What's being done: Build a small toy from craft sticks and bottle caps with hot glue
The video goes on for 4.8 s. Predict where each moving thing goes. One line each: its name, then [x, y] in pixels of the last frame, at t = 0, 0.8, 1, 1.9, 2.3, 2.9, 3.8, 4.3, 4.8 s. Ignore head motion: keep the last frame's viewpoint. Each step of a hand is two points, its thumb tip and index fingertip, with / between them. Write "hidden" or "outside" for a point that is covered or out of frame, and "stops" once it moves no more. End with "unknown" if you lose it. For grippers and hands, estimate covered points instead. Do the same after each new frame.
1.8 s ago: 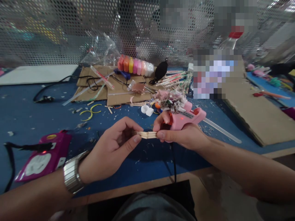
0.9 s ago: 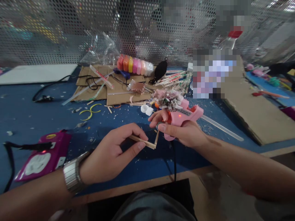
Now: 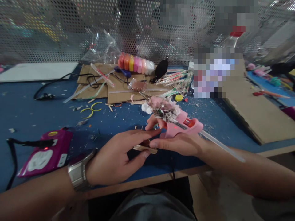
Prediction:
pink hot glue gun: [178, 125] [187, 117] [186, 115] [184, 113] [184, 115] [186, 116] [183, 105] [174, 114] [177, 117]
L-shaped wooden stick piece: [147, 149] [147, 148] [148, 147] [146, 137] [147, 138] [148, 137] [151, 132] [148, 133] [150, 136]
left hand: [146, 149]/[161, 138] [144, 149]/[165, 131] [144, 149]/[167, 129] [139, 138]/[147, 123] [141, 139]/[148, 123] [141, 138]/[147, 124] [139, 135]/[143, 140] [138, 138]/[144, 143] [137, 132]/[140, 128]
right hand: [146, 146]/[156, 132] [158, 122]/[168, 127] [159, 119]/[168, 124] [159, 119]/[168, 121] [156, 131]/[164, 126] [154, 131]/[169, 125] [160, 113]/[168, 110] [150, 146]/[159, 124] [150, 148]/[155, 133]

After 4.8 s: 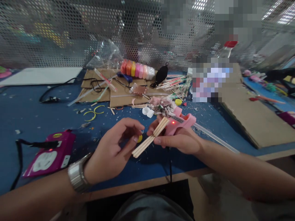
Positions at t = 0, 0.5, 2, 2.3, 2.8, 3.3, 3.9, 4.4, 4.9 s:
pink hot glue gun: [176, 121] [177, 122] [172, 118] [171, 117] [170, 121] [172, 115] [172, 113] [176, 109] [178, 107]
L-shaped wooden stick piece: [151, 139] [151, 143] [132, 125] [130, 125] [132, 127] [138, 125] [138, 121] [145, 111] [148, 106]
left hand: [138, 135]/[142, 131] [151, 139]/[144, 137] [146, 130]/[148, 139] [144, 127]/[149, 137] [147, 128]/[135, 153] [146, 130]/[146, 125] [138, 124]/[138, 121] [130, 115]/[136, 122] [148, 140]/[140, 147]
right hand: [151, 150]/[156, 135] [152, 148]/[155, 139] [157, 122]/[153, 120] [151, 127]/[154, 120] [145, 141]/[153, 128] [148, 133]/[157, 120] [150, 130]/[157, 118] [154, 122]/[161, 113] [158, 117]/[163, 111]

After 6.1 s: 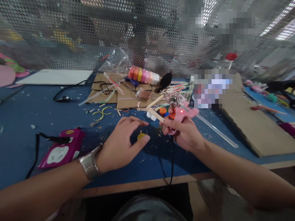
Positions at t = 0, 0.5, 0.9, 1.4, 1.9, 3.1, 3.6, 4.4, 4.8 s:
pink hot glue gun: [182, 112] [182, 112] [180, 112] [178, 115] stops
L-shaped wooden stick piece: [153, 110] [154, 111] [158, 115] [157, 122] [161, 120] [151, 130] [151, 128] stops
yellow bottle cap: [142, 138] [138, 140] [135, 129] [127, 123] [130, 128] [133, 131] [131, 131] [133, 131] [134, 132]
left hand: [148, 136]/[148, 129] [147, 145]/[146, 138] [146, 130]/[137, 127] [138, 124]/[139, 118] [147, 132]/[144, 124] [148, 136]/[145, 128] [149, 134]/[145, 124] [154, 137]/[145, 128] [155, 143]/[145, 130]
right hand: [163, 121]/[168, 114] [163, 120]/[167, 114] [165, 122]/[168, 117] [163, 124]/[169, 125] [163, 125]/[166, 124] [161, 127]/[164, 120] [161, 126]/[164, 119] [161, 124]/[164, 123] [161, 123]/[165, 121]

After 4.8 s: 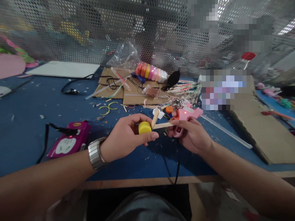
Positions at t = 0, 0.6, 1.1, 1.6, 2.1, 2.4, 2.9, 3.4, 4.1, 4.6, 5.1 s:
pink hot glue gun: [186, 114] [185, 115] [185, 115] [184, 117] [184, 116] [184, 117] [184, 117] [184, 117] [179, 126] [183, 121] [185, 116]
L-shaped wooden stick piece: [157, 125] [156, 123] [156, 126] [156, 126] [156, 127] [156, 127] [156, 127] [163, 116] [158, 128] [159, 122] [159, 121]
yellow bottle cap: [145, 128] [144, 127] [145, 131] [145, 131] [145, 131] [145, 131] [145, 131] [143, 129] [143, 132] [142, 128] [140, 124]
left hand: [163, 141]/[152, 127] [162, 132]/[152, 124] [168, 139]/[157, 130] [169, 141]/[156, 131] [169, 141]/[156, 131] [169, 141]/[157, 131] [169, 142]/[156, 132] [159, 134]/[154, 130] [163, 134]/[156, 133] [156, 138]/[152, 124] [155, 123]/[148, 124]
right hand: [170, 121]/[172, 120] [171, 123]/[171, 118] [172, 122]/[171, 118] [172, 124]/[170, 119] [173, 124]/[170, 120] [173, 124]/[170, 120] [172, 124]/[170, 120] [172, 127]/[170, 121] [168, 140]/[164, 133] [168, 134]/[165, 127] [172, 128]/[170, 122]

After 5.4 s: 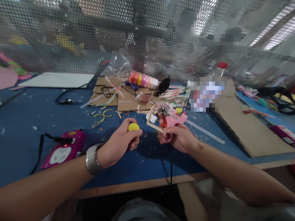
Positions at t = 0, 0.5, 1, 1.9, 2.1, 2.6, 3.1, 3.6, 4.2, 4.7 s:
pink hot glue gun: [172, 120] [171, 118] [170, 118] [165, 120] [165, 120] [169, 120] [175, 119] [170, 122] [169, 121] [175, 118]
L-shaped wooden stick piece: [152, 123] [153, 118] [153, 118] [147, 127] [148, 128] [150, 122] [153, 121] [151, 125] [151, 131] [132, 113]
yellow bottle cap: [134, 128] [132, 123] [135, 121] [134, 119] [134, 120] [131, 118] [145, 130] [150, 138] [155, 148] [144, 127]
left hand: [144, 131]/[137, 125] [141, 121]/[135, 125] [143, 121]/[136, 120] [137, 118]/[136, 119] [138, 119]/[136, 119] [134, 117]/[133, 116] [148, 132]/[148, 127] [152, 142]/[156, 135] [155, 153]/[162, 143] [147, 131]/[148, 124]
right hand: [162, 129]/[160, 124] [160, 126]/[159, 121] [157, 126]/[159, 121] [153, 131]/[156, 128] [153, 132]/[156, 128] [156, 130]/[158, 124] [162, 128]/[162, 123] [161, 130]/[161, 126] [159, 134]/[157, 130] [167, 118]/[164, 123]

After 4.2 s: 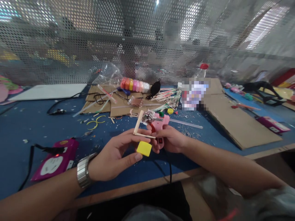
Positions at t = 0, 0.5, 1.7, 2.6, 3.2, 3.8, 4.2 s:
pink hot glue gun: [158, 122] [164, 118] [165, 130] stops
L-shaped wooden stick piece: [139, 132] [120, 117] stops
yellow bottle cap: [144, 149] [134, 130] [126, 130] [127, 132] stops
left hand: [144, 153]/[151, 143] [136, 133]/[137, 126] [125, 132]/[130, 125] [128, 135]/[131, 127] [128, 136]/[132, 128] [129, 138]/[132, 128] [128, 139]/[133, 128]
right hand: [149, 135]/[149, 131] [156, 119]/[154, 124] [154, 144]/[150, 137] [151, 145]/[145, 137] [153, 144]/[148, 138] [153, 142]/[147, 136] [152, 143]/[144, 133]

